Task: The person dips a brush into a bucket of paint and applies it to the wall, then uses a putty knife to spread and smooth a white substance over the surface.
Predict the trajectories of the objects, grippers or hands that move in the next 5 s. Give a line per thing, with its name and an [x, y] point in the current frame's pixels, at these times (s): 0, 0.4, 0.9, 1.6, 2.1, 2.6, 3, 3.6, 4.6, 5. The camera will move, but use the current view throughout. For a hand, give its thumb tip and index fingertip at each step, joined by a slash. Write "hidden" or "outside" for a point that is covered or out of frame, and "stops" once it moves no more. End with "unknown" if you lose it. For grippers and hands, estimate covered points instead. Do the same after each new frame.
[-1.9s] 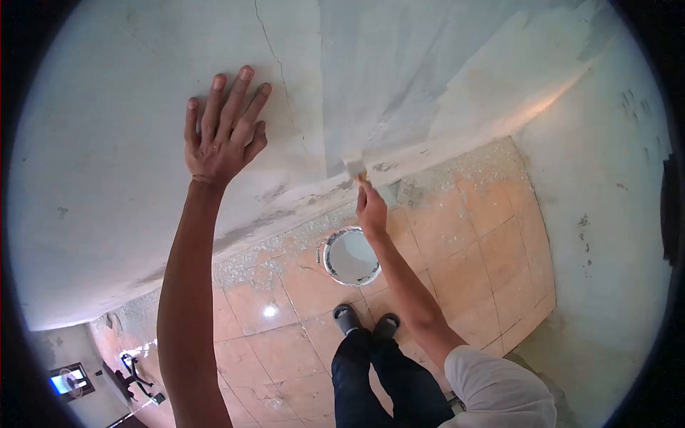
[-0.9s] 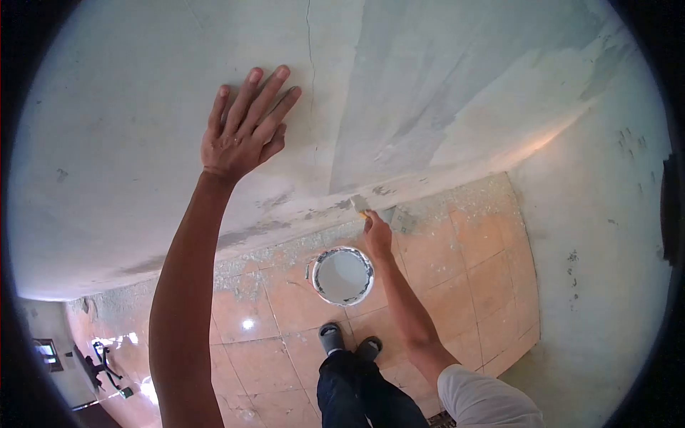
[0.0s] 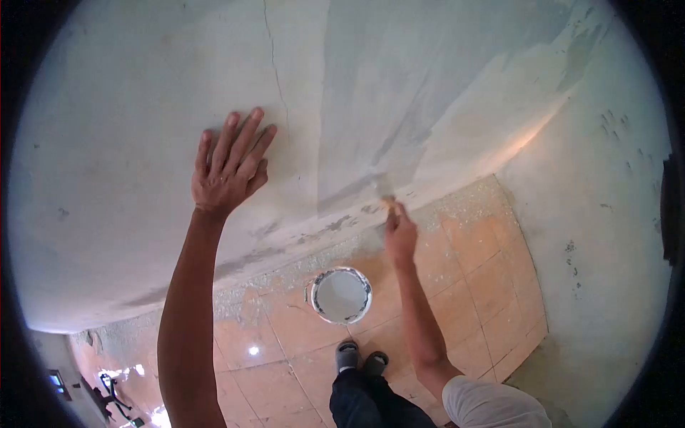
paintbrush with yellow and orange handle: [386, 198] [453, 43] [371, 201] [367, 209] [362, 222] [381, 203] [362, 220] [361, 208] [346, 241] outside
left hand: [257, 154]/[273, 128] [257, 152]/[272, 126] [262, 152]/[270, 126] [264, 152]/[271, 126] [261, 153]/[273, 128] [265, 155]/[271, 128] [265, 153]/[269, 126] [264, 154]/[272, 128] [253, 154]/[269, 127] [244, 156]/[258, 123]
right hand: [392, 214]/[392, 204] [472, 88]/[467, 65] [379, 215]/[377, 206] [373, 220]/[371, 210] [366, 228]/[366, 220] [382, 220]/[383, 207] [366, 229]/[364, 223] [362, 224]/[361, 213] [351, 243]/[349, 235] outside

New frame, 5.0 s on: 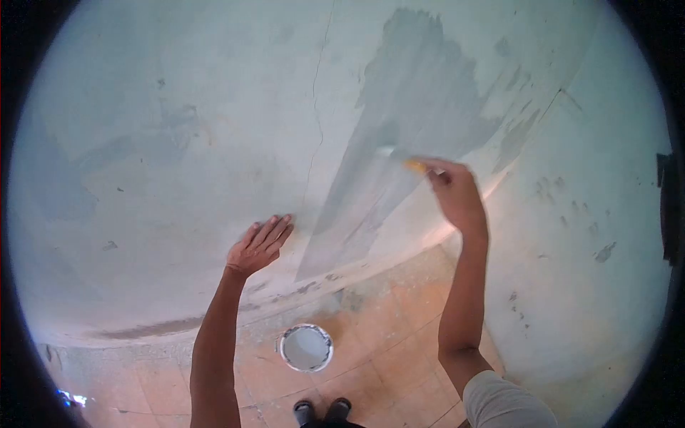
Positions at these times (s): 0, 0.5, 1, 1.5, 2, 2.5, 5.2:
paintbrush with yellow and orange handle: [412, 164] [341, 287] [427, 365] [539, 381] [458, 325] [343, 333] hidden
left hand: [275, 240]/[289, 223] [274, 242]/[289, 224] [278, 245]/[294, 226] [308, 419]/[295, 421] outside [329, 353]/[327, 344] unknown
right hand: [429, 174]/[420, 162] [347, 292]/[348, 282] [433, 369]/[432, 365] [544, 382]/[540, 379] [466, 326]/[461, 324] [346, 336]/[344, 334] unknown

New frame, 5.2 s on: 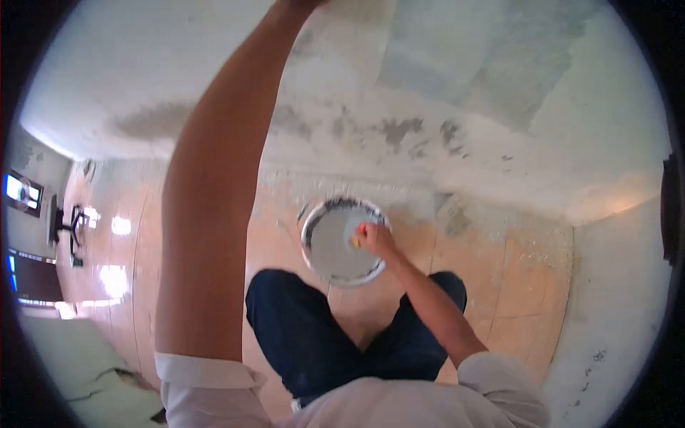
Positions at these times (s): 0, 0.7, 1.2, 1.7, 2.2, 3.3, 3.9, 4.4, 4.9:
paintbrush with yellow and orange handle: hidden [360, 235] [361, 236] [362, 235] [429, 221] [555, 57] [524, 67] [552, 4] hidden

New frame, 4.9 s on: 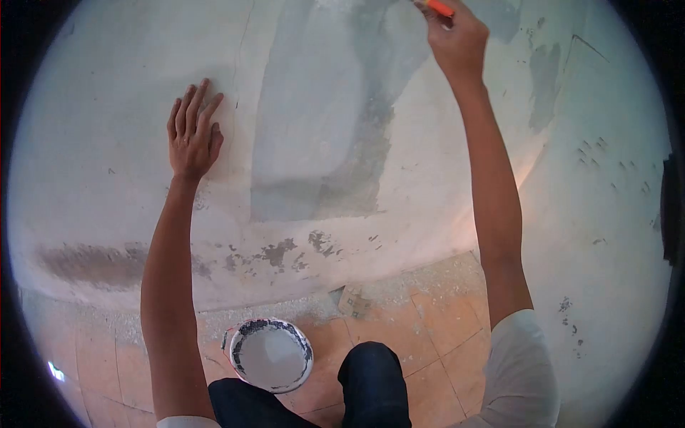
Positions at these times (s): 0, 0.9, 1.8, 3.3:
paintbrush with yellow and orange handle: [430, 4] [404, 63] outside outside
right hand: [420, 22]/[416, 9] [419, 64]/[412, 55] outside outside

